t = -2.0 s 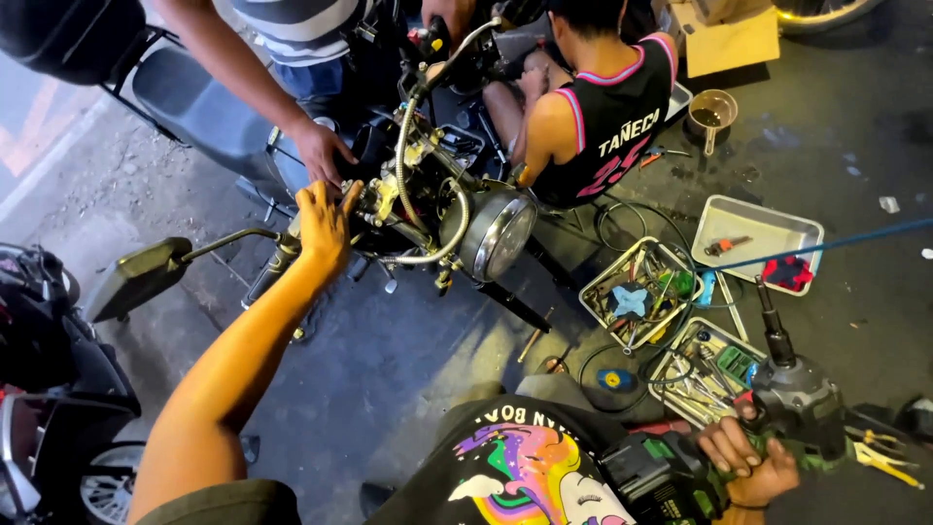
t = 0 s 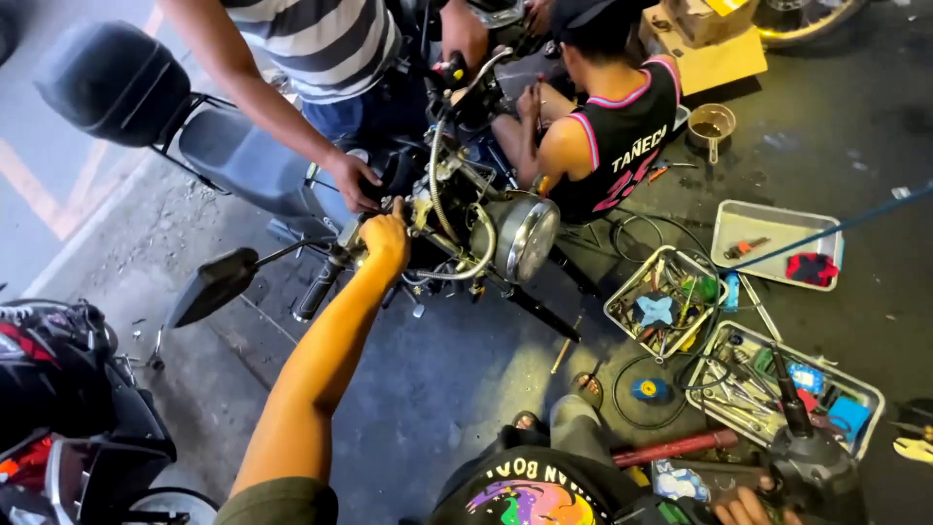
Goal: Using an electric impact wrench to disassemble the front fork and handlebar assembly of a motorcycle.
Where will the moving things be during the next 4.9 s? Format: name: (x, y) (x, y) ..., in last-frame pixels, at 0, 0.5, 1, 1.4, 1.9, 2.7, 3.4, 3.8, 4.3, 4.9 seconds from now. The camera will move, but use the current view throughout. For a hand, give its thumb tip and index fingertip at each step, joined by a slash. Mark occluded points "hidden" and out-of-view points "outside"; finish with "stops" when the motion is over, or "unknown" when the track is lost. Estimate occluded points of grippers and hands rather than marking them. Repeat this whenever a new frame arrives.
green cordless impact wrench: hidden hidden (824, 427) (833, 325) (765, 264) (669, 209) (547, 153) (518, 150) (505, 142) (511, 145)
left hand: (388, 227)/(394, 202) (388, 228)/(392, 198) (461, 306)/(448, 317) (438, 485)/(433, 495) (465, 423)/(460, 444) (542, 233)/(541, 223) (443, 208)/(434, 209) (435, 191)/(440, 191) stops

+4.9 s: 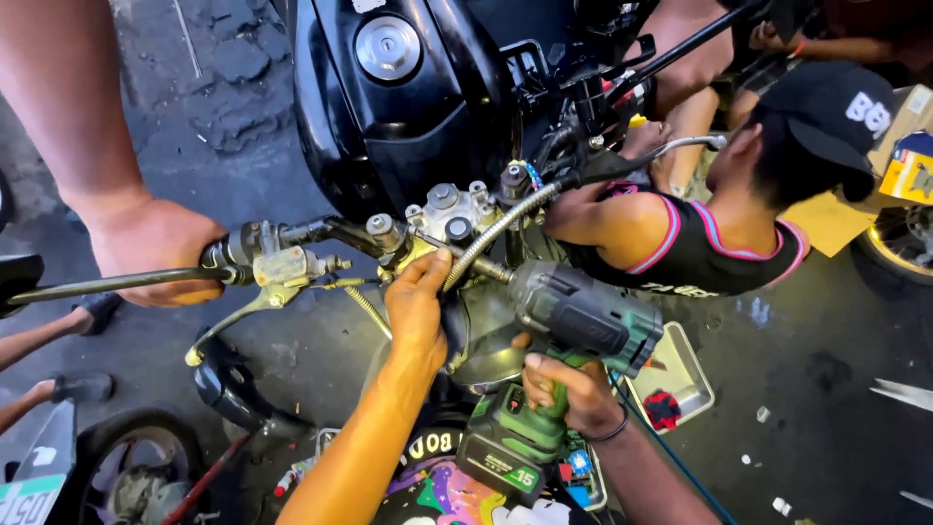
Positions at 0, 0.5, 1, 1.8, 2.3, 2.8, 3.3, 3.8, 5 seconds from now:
left hand: (446, 253)/(449, 254) (453, 246)/(453, 248) (454, 246)/(465, 260) (462, 249)/(474, 257) (462, 255)/(471, 263) (465, 255)/(473, 271) (467, 258)/(478, 254) (461, 258)/(473, 255) (469, 254)/(481, 265)
right hand: (531, 357)/(512, 344) (531, 354)/(515, 344) (528, 356)/(510, 349) (529, 350)/(534, 372) (526, 348)/(538, 380) (538, 355)/(522, 350) (538, 354)/(522, 351) (540, 355)/(550, 385) (541, 358)/(522, 358)

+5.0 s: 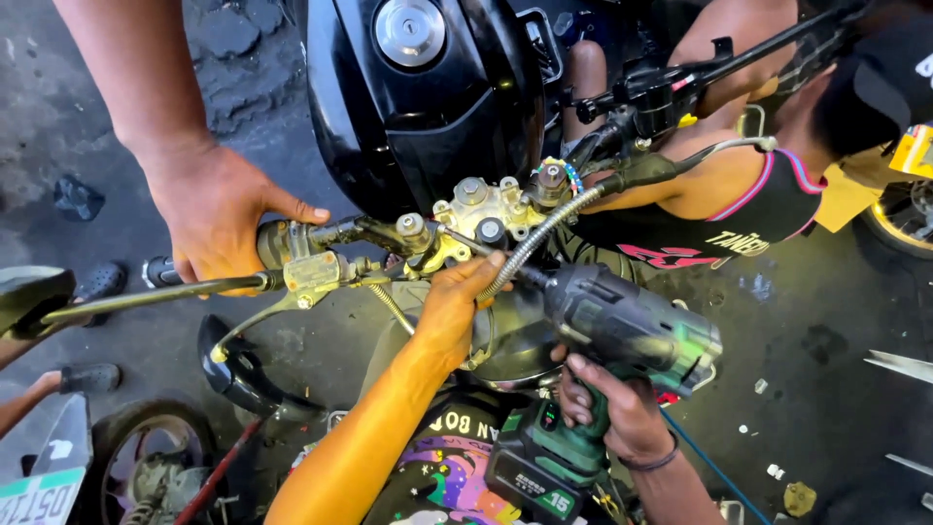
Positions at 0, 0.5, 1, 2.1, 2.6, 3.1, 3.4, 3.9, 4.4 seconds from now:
green cordless impact wrench: (620, 335) (616, 337) (604, 334) (545, 375) (530, 381) (483, 389) (508, 383) (552, 369) (574, 357)
left hand: (501, 256)/(514, 267) (505, 267)/(519, 282) (492, 268)/(509, 272) (416, 251)/(439, 261) (426, 246)/(434, 260) (425, 232)/(434, 249) (436, 249)/(439, 247) (456, 253)/(451, 252) (470, 250)/(463, 242)
right hand: (575, 361)/(554, 360) (584, 363)/(560, 367) (573, 365)/(549, 365) (498, 392)/(474, 382) (475, 392)/(480, 437) (425, 393)/(417, 435) (445, 390)/(444, 431) (487, 385)/(481, 364) (521, 374)/(508, 365)

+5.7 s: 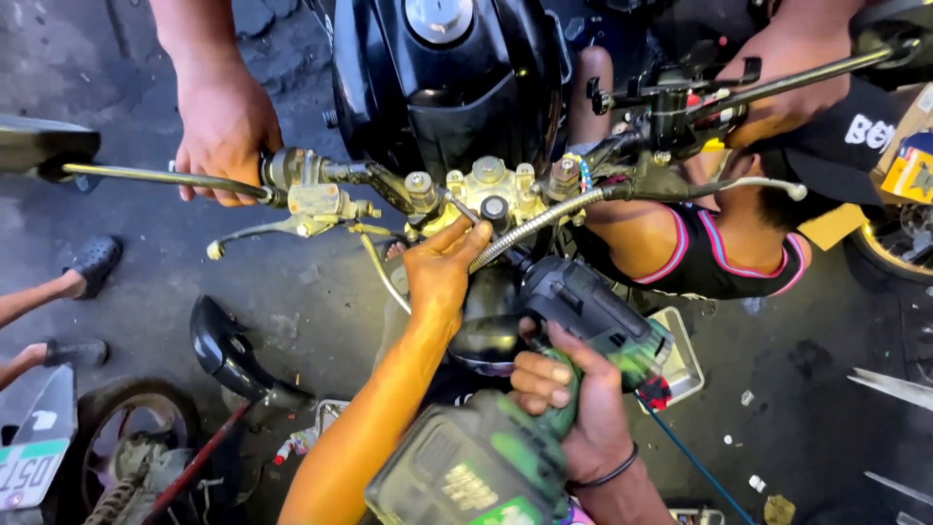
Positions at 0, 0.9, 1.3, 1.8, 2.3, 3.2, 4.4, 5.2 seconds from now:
green cordless impact wrench: (583, 324) (587, 329) (585, 326) (588, 330) (586, 335) (608, 358) (599, 341) (586, 336)
left hand: (489, 228)/(469, 215) (488, 228)/(472, 214) (489, 226)/(476, 224) (490, 230)/(477, 232) (489, 234)/(478, 237) (475, 211)/(479, 236) (479, 214)/(475, 246) (482, 229)/(478, 233)
right hand: (554, 327)/(532, 328) (536, 340)/(525, 340) (546, 335)/(513, 324) (530, 355)/(515, 336) (528, 359)/(509, 342) (555, 376)/(552, 380) (539, 359)/(528, 351) (530, 355)/(535, 359)

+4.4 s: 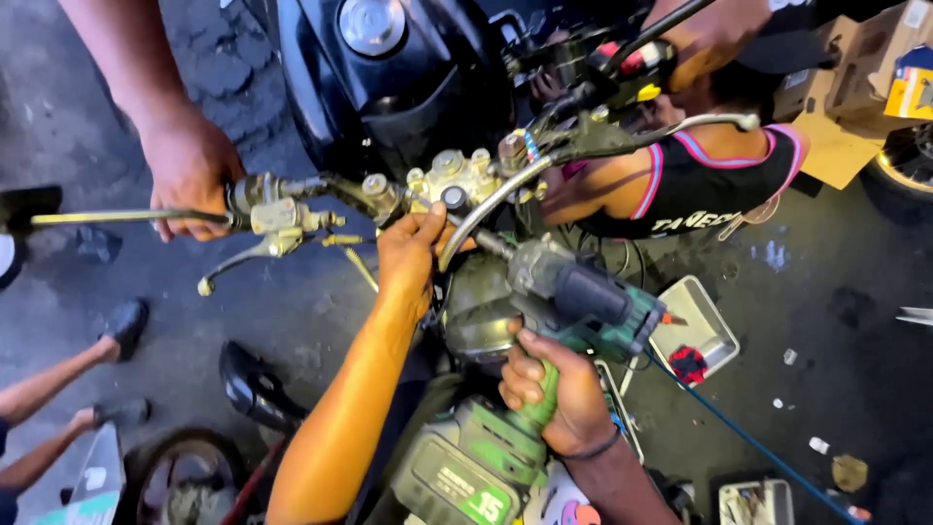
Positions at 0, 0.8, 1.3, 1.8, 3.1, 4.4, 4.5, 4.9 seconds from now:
green cordless impact wrench: (579, 306) (559, 302) (553, 297) (553, 297) (555, 294) (576, 300) stops
left hand: (443, 204)/(445, 236) (450, 220)/(449, 224) (451, 217)/(447, 218) (452, 217)/(449, 219) (451, 213)/(453, 218) (452, 210)/(448, 225) (453, 213)/(452, 229) (451, 216)/(452, 233)
right hand: (523, 334)/(510, 328) (510, 331)/(512, 333) (507, 323)/(509, 327) (520, 313)/(502, 300) (502, 322)/(504, 328) (525, 334)/(504, 323) (529, 338)/(507, 328) (531, 341)/(511, 332)

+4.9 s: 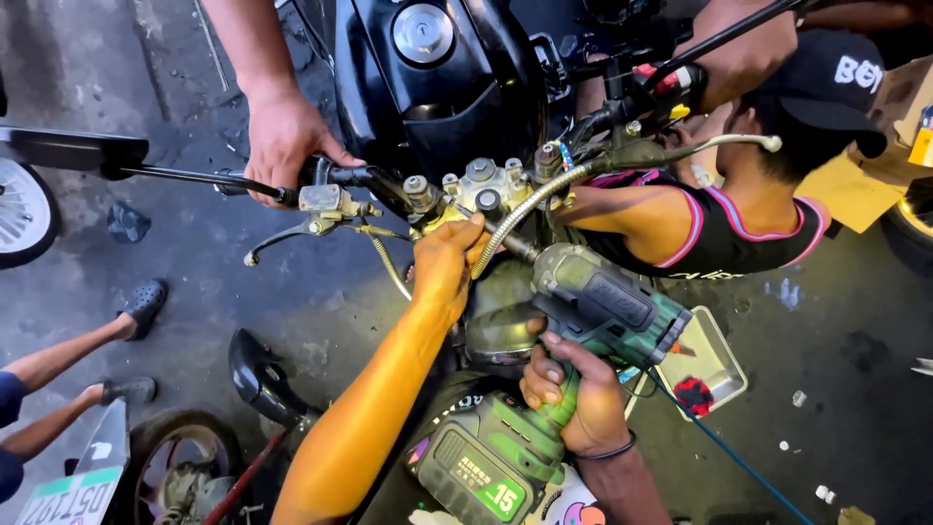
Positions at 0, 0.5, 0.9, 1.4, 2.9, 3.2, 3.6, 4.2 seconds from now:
green cordless impact wrench: (601, 309) (600, 314) (606, 310) (620, 347) outside outside outside outside
left hand: (482, 216)/(481, 232) (480, 216)/(481, 235) (485, 208)/(483, 212) (493, 230)/(482, 221) outside outside outside outside
right hand: (550, 340)/(531, 331) (551, 342)/(525, 329) (573, 336)/(573, 371) (597, 364)/(593, 393) outside outside outside outside

